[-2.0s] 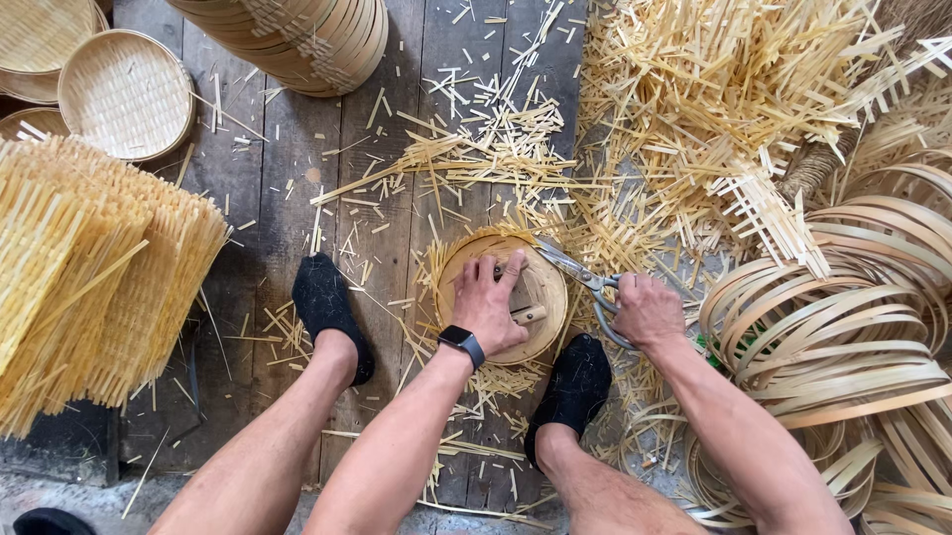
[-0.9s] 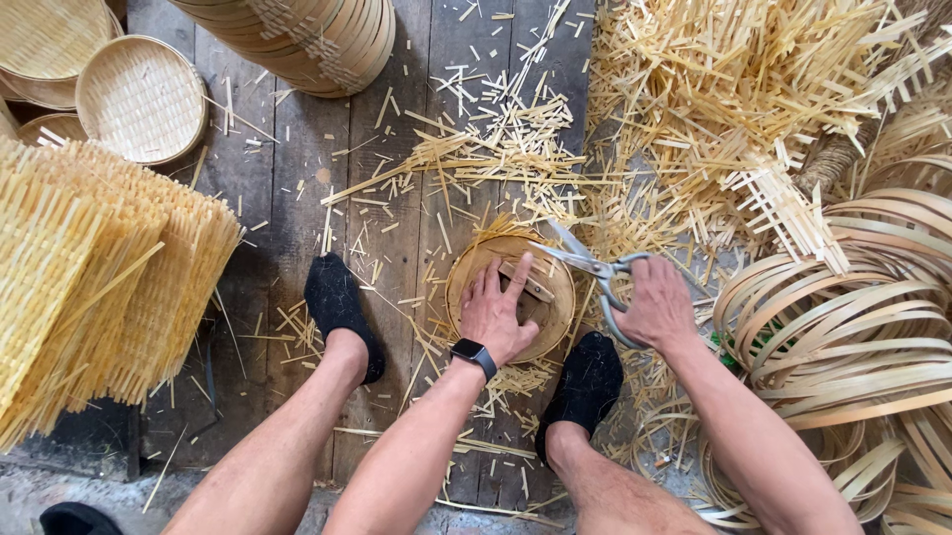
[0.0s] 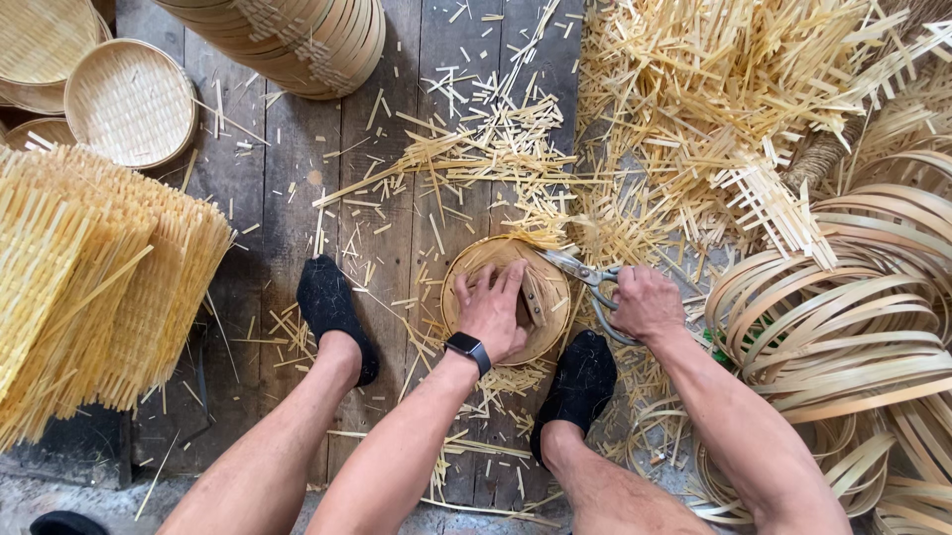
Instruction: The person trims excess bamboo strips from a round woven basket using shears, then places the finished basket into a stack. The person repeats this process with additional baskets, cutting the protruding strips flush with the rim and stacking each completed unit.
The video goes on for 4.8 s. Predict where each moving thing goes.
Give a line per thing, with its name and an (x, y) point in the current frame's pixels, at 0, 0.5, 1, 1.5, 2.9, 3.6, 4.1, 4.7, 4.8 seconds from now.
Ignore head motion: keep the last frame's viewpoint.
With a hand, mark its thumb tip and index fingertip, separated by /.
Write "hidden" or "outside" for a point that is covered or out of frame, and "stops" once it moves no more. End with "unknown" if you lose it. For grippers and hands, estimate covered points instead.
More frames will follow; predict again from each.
metal shears: (595, 279) (598, 274) (600, 266) (608, 260) (652, 248) stops
round wooden mold with handle: (507, 300) (505, 297) (506, 302) (499, 302) (512, 311) (506, 314) (502, 282) (535, 283) (538, 279)
round woven bamboo basket: (506, 300) (503, 297) (504, 303) (497, 304) (516, 309) (507, 314) (502, 282) (521, 277) (524, 271)
left hand: (517, 328)/(521, 257) (536, 337)/(536, 272) (529, 356)/(544, 296) (516, 348)/(540, 306) (526, 252)/(513, 247) (457, 290)/(445, 287) (466, 317)/(472, 318) (500, 308)/(492, 283) (514, 294)/(505, 269)
right hand: (621, 286)/(629, 285) (624, 277)/(634, 278) (609, 284)/(634, 265) (624, 276)/(641, 280) (562, 301)/(568, 297) (561, 317)/(568, 316) (547, 315)/(542, 319) (534, 302)/(535, 284) (529, 302)/(535, 282)

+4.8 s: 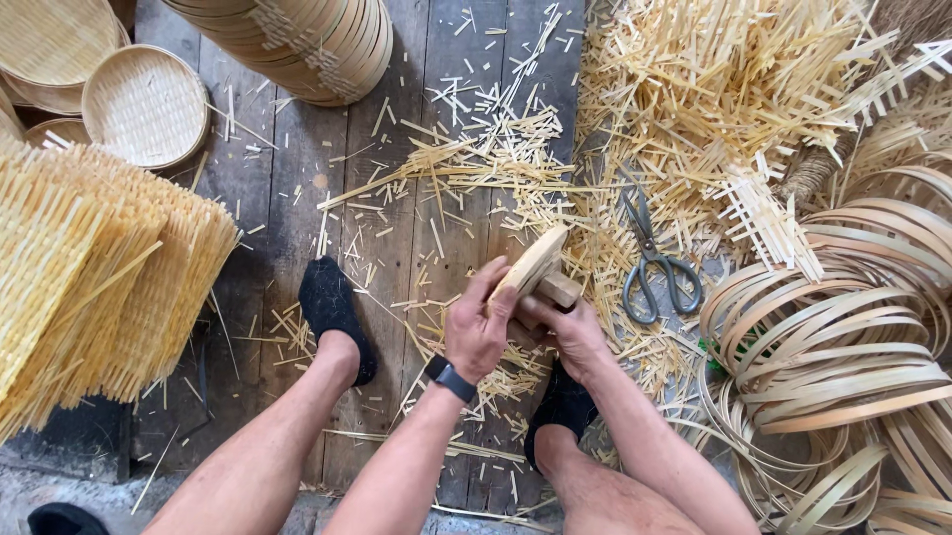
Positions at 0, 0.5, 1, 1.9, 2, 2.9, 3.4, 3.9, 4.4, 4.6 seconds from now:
round wooden mold with handle: (538, 278) (513, 283) (532, 271) (626, 290) (621, 289) (600, 308) (527, 300) (521, 269) (520, 256) (513, 264)
round woven bamboo basket: (525, 270) (507, 274) (522, 261) (461, 263) (461, 267) outside outside hidden hidden hidden
left hand: (515, 292)/(506, 268) (470, 256)/(475, 238) (507, 269)/(498, 244) (516, 304)/(495, 264) (510, 315)/(513, 293) outside (463, 227)/(435, 220) (437, 266)/(408, 213) (50, 301)/outside outside
right hand: (530, 301)/(536, 282) (543, 296)/(532, 301) (512, 303)/(516, 294) (635, 319)/(620, 304) (630, 321)/(617, 304) (612, 334)/(598, 321) (571, 316)/(538, 298) (567, 288)/(568, 278) (565, 298)/(555, 299) (578, 301)/(566, 301)

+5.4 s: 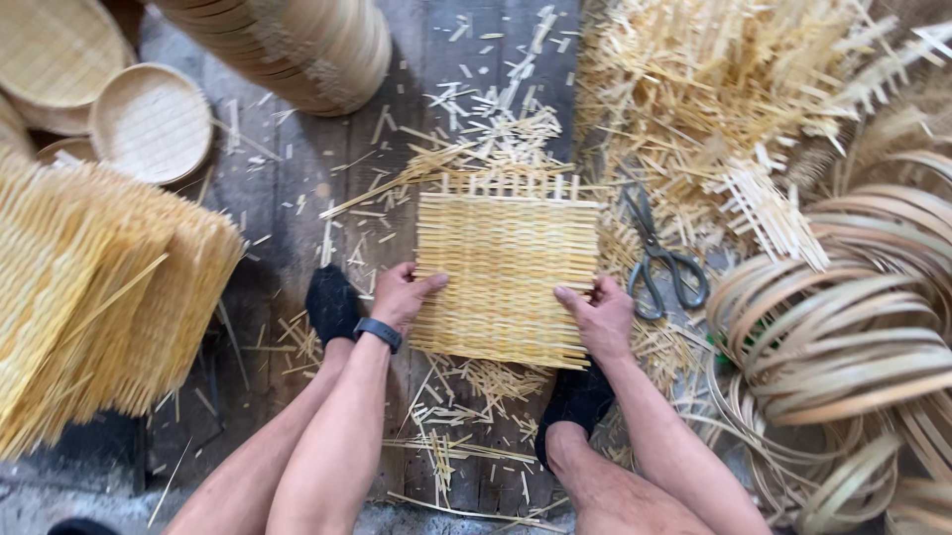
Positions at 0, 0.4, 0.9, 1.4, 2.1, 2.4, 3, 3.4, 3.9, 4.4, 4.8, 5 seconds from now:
bamboo rim hoop: hidden hidden (897, 479) outside (610, 339) (577, 298) (561, 286) (553, 263) (525, 334) (511, 355) (522, 313) (517, 307)
left hand: (445, 278)/(434, 270) (440, 259)/(390, 223) (620, 449)/(649, 434) (650, 405)/(665, 364) (498, 260)/(496, 307) (451, 246)/(468, 284) (438, 235)/(454, 270) (511, 321)/(494, 312) (446, 278)/(461, 288) (487, 302)/(472, 323) (416, 245)/(442, 266) (417, 242)/(426, 267)
right hand: (558, 291)/(571, 280) (715, 315)/(732, 308) (860, 494)/(873, 505) outside (699, 203)/(728, 255) (725, 209)/(667, 245) (695, 221)/(646, 242) (636, 233)/(598, 270) (601, 285)/(572, 306) (559, 312)/(610, 344) (624, 239)/(598, 284) (620, 240)/(595, 283)

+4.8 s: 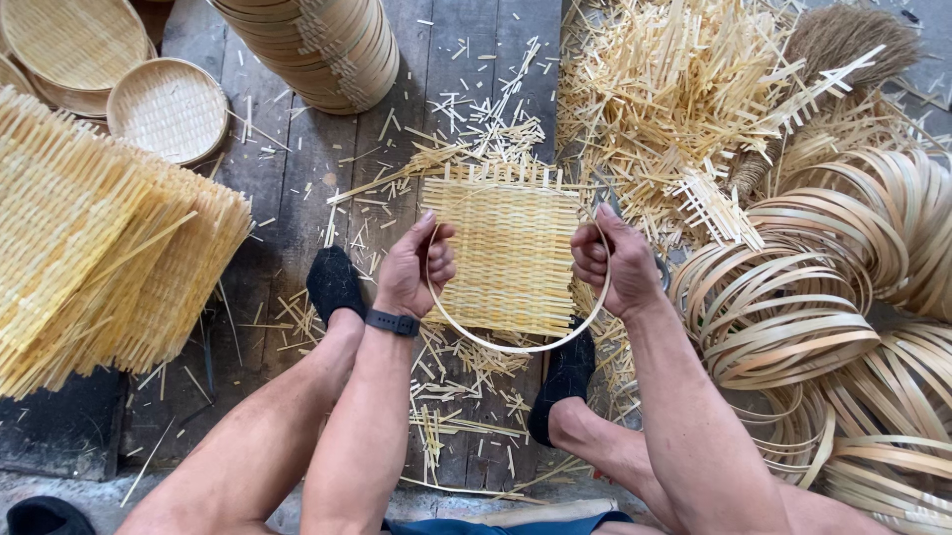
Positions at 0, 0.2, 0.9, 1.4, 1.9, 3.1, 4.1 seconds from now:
woven bamboo mat (basket base): (500, 253) (500, 253) (500, 253) (500, 253) (500, 253) (504, 233) (497, 248)
bamboo rim hoop: (519, 270) (513, 268) (498, 262) (496, 260) (505, 260) (504, 252) (492, 256)
left hand: (427, 210)/(449, 230) (426, 211)/(432, 234) (437, 250)/(435, 229) (438, 256)/(430, 250) (447, 257)/(439, 252) (502, 192)/(502, 189) (519, 229)/(489, 198)
right hand: (605, 207)/(584, 244) (602, 209)/(581, 245) (557, 267)/(564, 240) (558, 259)/(563, 246) (565, 256)/(571, 244) (501, 245)/(486, 221) (597, 174)/(584, 174)

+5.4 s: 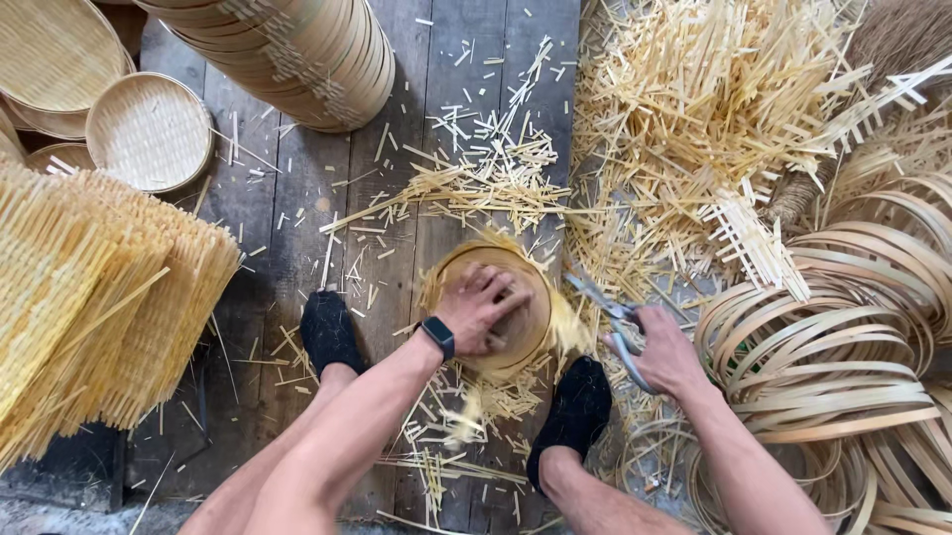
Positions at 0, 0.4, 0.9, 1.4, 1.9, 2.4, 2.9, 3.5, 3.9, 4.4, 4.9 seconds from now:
metal shears: (619, 315) (581, 287) (593, 280) (593, 274) (597, 273) (606, 280) (598, 274) (605, 279) (602, 278) (593, 280) (592, 275)
round wooden mold with handle: (491, 308) (491, 292) (508, 295) (526, 301) (528, 307) (525, 308) (515, 309) (515, 304) (509, 304) (510, 310) (513, 317)
woven bamboo mat (basket base): (488, 305) (491, 292) (508, 295) (526, 301) (528, 307) (523, 308) (515, 309) (514, 304) (508, 304) (510, 309) (511, 317)
bamboo rim hoop: (488, 305) (491, 292) (508, 295) (526, 301) (528, 307) (523, 308) (515, 309) (513, 304) (508, 304) (510, 310) (511, 317)
left hand: (495, 349)/(530, 291) (542, 308)/(480, 259) (548, 314)/(511, 256) (554, 339)/(553, 271) (547, 335)/(524, 260) (529, 349)/(537, 269) (517, 363)/(548, 287) (519, 333)/(523, 263) (532, 346)/(528, 269) (539, 342)/(497, 267) (524, 359)/(527, 278)
right hand: (606, 336)/(634, 314) (605, 302)/(619, 296) (614, 293)/(631, 285) (622, 294)/(641, 281) (624, 290)/(641, 283) (641, 282)/(647, 283) (629, 282)/(641, 278) (617, 285)/(641, 276) (614, 292)/(640, 279) (599, 299)/(625, 283) (605, 297)/(628, 284)

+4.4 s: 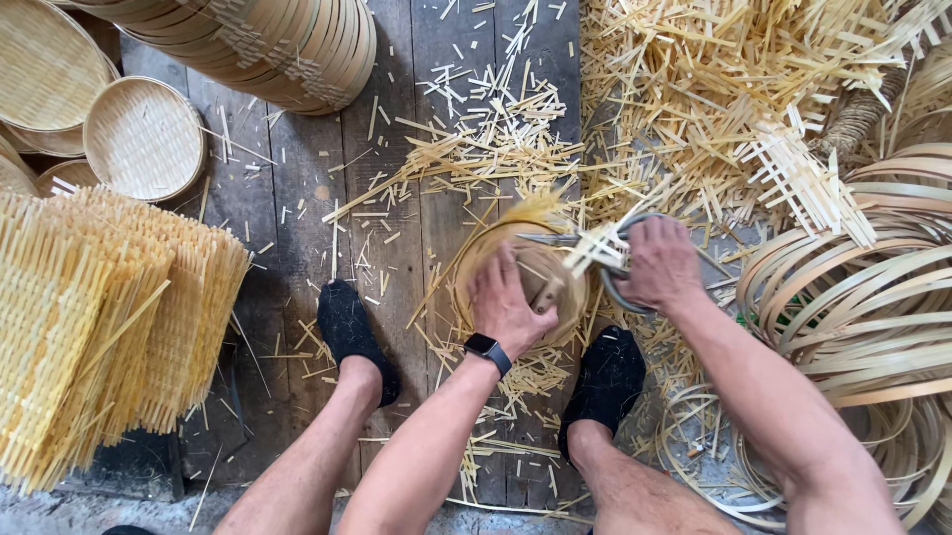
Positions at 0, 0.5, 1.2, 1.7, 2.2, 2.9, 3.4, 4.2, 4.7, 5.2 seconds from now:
metal shears: (610, 245) (608, 239) (615, 241) (682, 213) stops
round wooden mold with handle: (521, 284) (524, 291) (520, 295) (530, 292) (546, 295) (547, 296) (535, 272) (547, 285) (668, 266) (636, 277)
woven bamboo mat (basket base): (521, 284) (522, 291) (520, 295) (530, 292) (546, 293) (547, 295) (535, 274) (525, 280) (477, 274) (475, 265)
bamboo rim hoop: (521, 284) (522, 291) (520, 295) (530, 292) (546, 293) (547, 295) (535, 274) (525, 280) (477, 274) (475, 265)
left hand: (554, 315)/(503, 240) (540, 333)/(536, 249) (553, 333)/(566, 277) (542, 279)/(535, 233) (544, 240)/(530, 226) (492, 282)/(483, 277) (509, 323)/(520, 327) (498, 286)/(493, 259) (409, 250)/(419, 269) (528, 309)/(524, 284)
right hand: (618, 264)/(646, 244) (625, 262)/(649, 245) (642, 252)/(649, 235) (669, 247)/(707, 239) (590, 273)/(602, 280) (602, 296)/(604, 304) (584, 313)/(577, 316) (551, 316)/(582, 265) (713, 293)/(681, 262) (675, 306)/(660, 272)

